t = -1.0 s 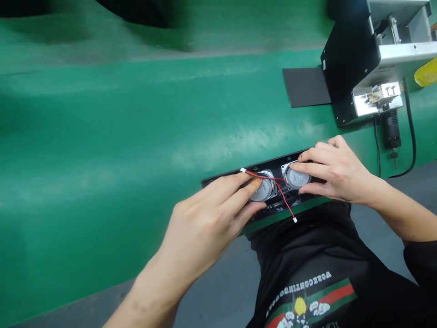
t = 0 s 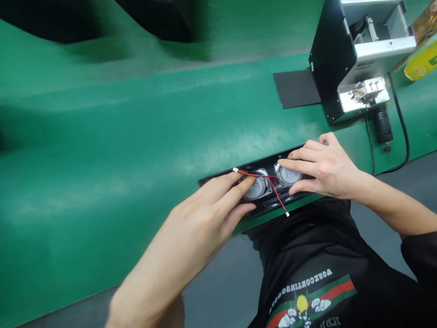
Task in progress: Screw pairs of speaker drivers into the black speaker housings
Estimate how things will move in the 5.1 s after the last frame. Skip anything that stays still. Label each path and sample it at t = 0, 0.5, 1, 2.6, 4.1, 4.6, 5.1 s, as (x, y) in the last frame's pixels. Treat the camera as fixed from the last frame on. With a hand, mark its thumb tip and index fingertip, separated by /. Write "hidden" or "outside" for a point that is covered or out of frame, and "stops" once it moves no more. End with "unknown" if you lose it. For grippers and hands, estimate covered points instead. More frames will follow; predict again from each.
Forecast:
round silver speaker driver: (255, 185) hidden hidden (284, 169) stops
round silver speaker driver: (289, 173) (315, 160) stops
black electric screwdriver with yellow bands: (382, 122) (376, 112) (388, 102) outside hidden hidden hidden
left hand: (247, 205)/(255, 181) (288, 179)/(285, 166) (289, 176)/(283, 164) (276, 189)/(299, 155) (300, 181)/(310, 155) stops
right hand: (283, 192)/(279, 163) (367, 120)/(382, 103) (375, 114)/(386, 98) unknown

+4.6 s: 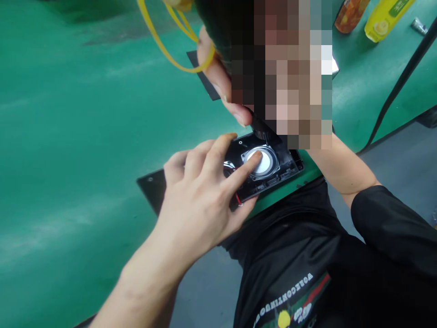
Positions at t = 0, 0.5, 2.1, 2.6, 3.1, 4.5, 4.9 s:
left hand: (251, 187)/(259, 156) (251, 186)/(259, 155) (245, 196)/(254, 169) (247, 198)/(260, 163) (250, 198)/(261, 161) (246, 195)/(259, 162) (234, 192)/(250, 166)

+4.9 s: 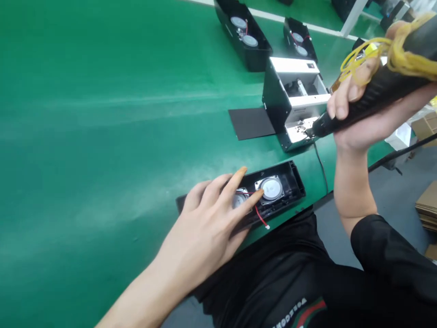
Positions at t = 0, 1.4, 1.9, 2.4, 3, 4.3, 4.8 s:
black electric screwdriver with yellow bands: (396, 77) (382, 72) (408, 85) (228, 97) (198, 113) (143, 151) (397, 80)
left hand: (242, 217)/(262, 193) (217, 232)/(225, 207) (221, 232)/(232, 207) (232, 230)/(238, 207) (231, 234)/(239, 204) (230, 229)/(235, 205) (233, 229)/(230, 193)
right hand: outside/(368, 68) (387, 94)/(340, 72) outside/(365, 59) (242, 121)/(200, 110) (222, 147)/(201, 133) (206, 177)/(144, 151) (428, 69)/(355, 83)

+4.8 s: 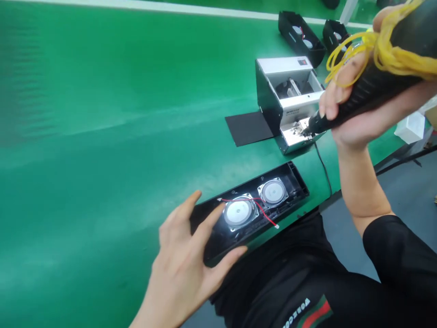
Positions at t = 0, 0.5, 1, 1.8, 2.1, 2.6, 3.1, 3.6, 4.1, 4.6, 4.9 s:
black electric screwdriver with yellow bands: (396, 64) (380, 59) (384, 53) (393, 73) (325, 89) (123, 136) hidden hidden (116, 167) (117, 178) (415, 33)
left hand: (234, 236)/(226, 201) (232, 233)/(229, 203) (229, 232)/(225, 203) (230, 233)/(222, 205) (246, 242)/(239, 221) (245, 233)/(246, 212) (247, 231)/(246, 209) (246, 231)/(246, 209) (246, 231)/(245, 210) (238, 234)/(242, 214) (236, 238)/(237, 209)
right hand: (435, 45)/(346, 74) (390, 74)/(336, 87) (403, 72)/(346, 72) (422, 77)/(368, 46) unknown

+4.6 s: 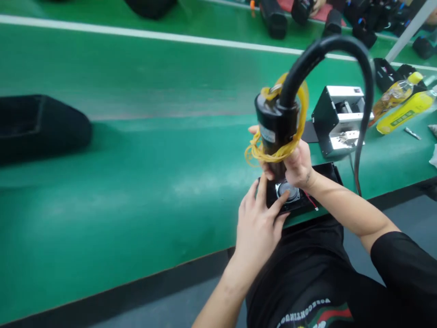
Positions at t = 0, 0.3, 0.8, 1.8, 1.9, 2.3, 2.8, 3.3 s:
black electric screwdriver with yellow bands: (277, 132) outside (415, 101) (424, 96) (417, 97) (411, 87) (415, 89) (424, 92)
left hand: (280, 207)/(286, 191) (279, 209)/(288, 184) (297, 182)/(304, 184) (297, 197)/(306, 181) (297, 196)/(305, 181) (299, 197)/(306, 180) stops
right hand: (282, 150)/(266, 152) outside/(396, 80) (430, 112)/(379, 112) outside/(390, 105) (435, 105)/(385, 99) (431, 101)/(378, 99) (423, 91)/(393, 80) outside/(384, 105)

